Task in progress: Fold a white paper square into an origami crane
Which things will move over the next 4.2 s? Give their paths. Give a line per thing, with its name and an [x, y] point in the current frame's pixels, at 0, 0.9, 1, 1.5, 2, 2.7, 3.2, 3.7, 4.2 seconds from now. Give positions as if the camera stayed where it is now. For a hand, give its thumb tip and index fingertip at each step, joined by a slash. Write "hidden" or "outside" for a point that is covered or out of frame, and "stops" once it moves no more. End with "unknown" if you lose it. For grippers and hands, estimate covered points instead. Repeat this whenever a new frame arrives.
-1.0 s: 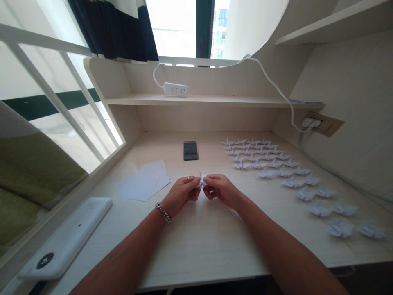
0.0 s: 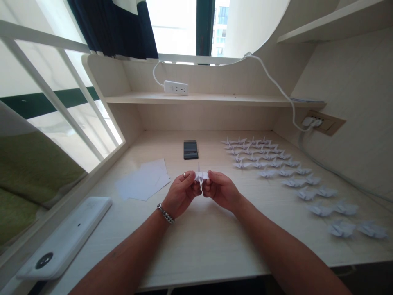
white origami crane: [201, 176] [204, 172] [206, 171] [204, 172] [204, 172] [246, 173] [245, 172] [248, 173] [248, 173]
left hand: [196, 172]/[194, 182] [190, 167]/[187, 179] [187, 166]/[186, 178] [196, 172]/[195, 181] [201, 176]/[199, 183] [204, 181]/[201, 189] [202, 180]/[200, 187] [199, 179]/[199, 188] [197, 181]/[197, 191]
right hand: [209, 171]/[209, 182] [213, 168]/[216, 174] [214, 168]/[218, 174] [216, 164]/[219, 175] [209, 173]/[209, 176] [250, 173]/[248, 175] [249, 175]/[249, 177] [201, 160]/[200, 158] [195, 145]/[194, 148]

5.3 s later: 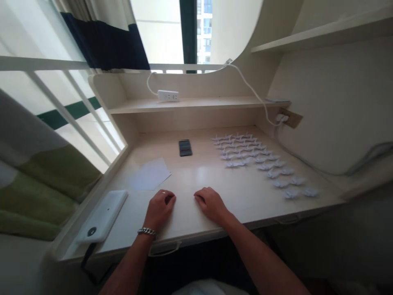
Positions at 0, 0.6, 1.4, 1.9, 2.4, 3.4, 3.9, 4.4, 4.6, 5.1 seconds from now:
left hand: [175, 197]/[175, 197] [173, 199]/[172, 199] [149, 176]/[144, 176] [158, 164]/[153, 166] [161, 167]/[158, 168] [164, 168]/[160, 170] [163, 168]/[160, 171] [144, 173]/[140, 175] [147, 177]/[143, 176] [152, 181]/[141, 181]
right hand: [198, 197]/[195, 198] [214, 195]/[210, 195] [215, 198]/[212, 198] [247, 163]/[249, 161] [248, 160]/[247, 162] [240, 164]/[237, 159] [241, 163]/[239, 160] [199, 182]/[197, 182] [187, 174]/[185, 176] [185, 175]/[184, 176]

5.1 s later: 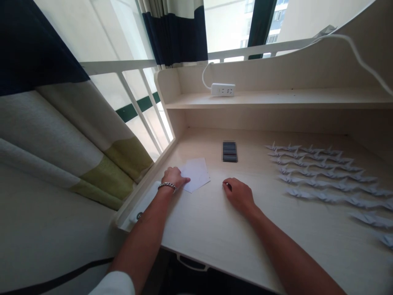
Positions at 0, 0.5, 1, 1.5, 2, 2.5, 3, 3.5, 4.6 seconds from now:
white paper square: [194, 175] [192, 179] [225, 196] [232, 200] [235, 201] [235, 202] [238, 203] [245, 209] [244, 209]
left hand: [190, 180]/[180, 175] [187, 171]/[184, 169] [214, 183]/[209, 178] [223, 194]/[218, 189] [221, 192]/[216, 190] [224, 196]/[219, 193] [219, 203]/[223, 197] [232, 217]/[240, 219] [229, 215]/[234, 212]
right hand: [226, 184]/[224, 185] [226, 183]/[224, 183] [236, 193]/[235, 197] [246, 194]/[243, 187] [247, 196]/[246, 187] [247, 198]/[246, 188] [250, 200]/[249, 191] [257, 205]/[255, 196] [264, 210]/[257, 197]

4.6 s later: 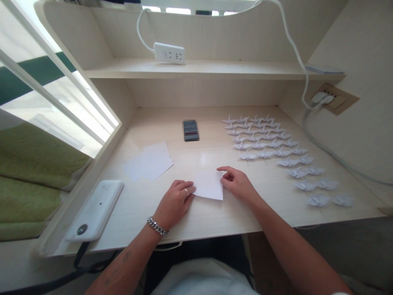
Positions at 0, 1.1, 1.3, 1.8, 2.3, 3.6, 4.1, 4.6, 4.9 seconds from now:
white paper square: [208, 184] [212, 189] [212, 190] [211, 186] [211, 182] [214, 189] [214, 191] stops
left hand: [193, 194]/[198, 190] [205, 201]/[209, 200] [204, 202]/[210, 201] [203, 189]/[202, 191] [205, 180]/[201, 177] [206, 200]/[213, 197] [205, 200]/[211, 196] [198, 200]/[202, 194] [200, 205]/[207, 198]
right hand: [223, 180]/[217, 171] [227, 204]/[222, 191] [226, 201]/[218, 198] [222, 192]/[220, 192] [223, 184]/[223, 187] [230, 193]/[222, 194] [228, 198]/[219, 199] [231, 198]/[222, 196] [230, 199]/[221, 195]

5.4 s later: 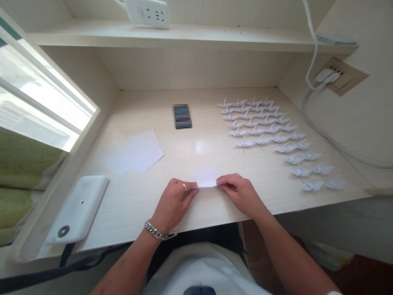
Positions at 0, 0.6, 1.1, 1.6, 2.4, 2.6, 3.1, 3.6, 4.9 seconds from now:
left hand: [196, 190]/[199, 187] [193, 175]/[188, 168] [191, 176]/[187, 170] [192, 176]/[187, 175] stops
right hand: [222, 186]/[216, 184] [215, 173]/[216, 168] [214, 172]/[220, 173] stops

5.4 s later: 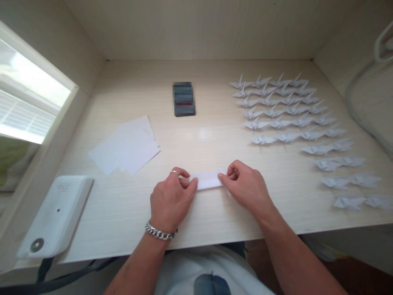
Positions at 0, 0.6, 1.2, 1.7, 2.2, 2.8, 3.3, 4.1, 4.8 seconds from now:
white paper square: [208, 179] [208, 179] [210, 180] [208, 179] [208, 180] [207, 183] [214, 181] [212, 190] [201, 172]
left hand: [194, 179]/[187, 179] [193, 179]/[190, 181] [201, 179]/[198, 178] [200, 180]/[197, 178] [201, 181]/[196, 177] [198, 194]/[201, 188] [210, 187]/[204, 175] [202, 190]/[203, 185] [205, 157]/[202, 160]
right hand: [223, 175]/[230, 178] [223, 175]/[229, 177] [223, 174]/[227, 173] [207, 199]/[207, 181] [206, 204]/[205, 182] [206, 206]/[200, 187] [217, 204]/[213, 185] [218, 185]/[218, 175] [202, 150]/[202, 150]

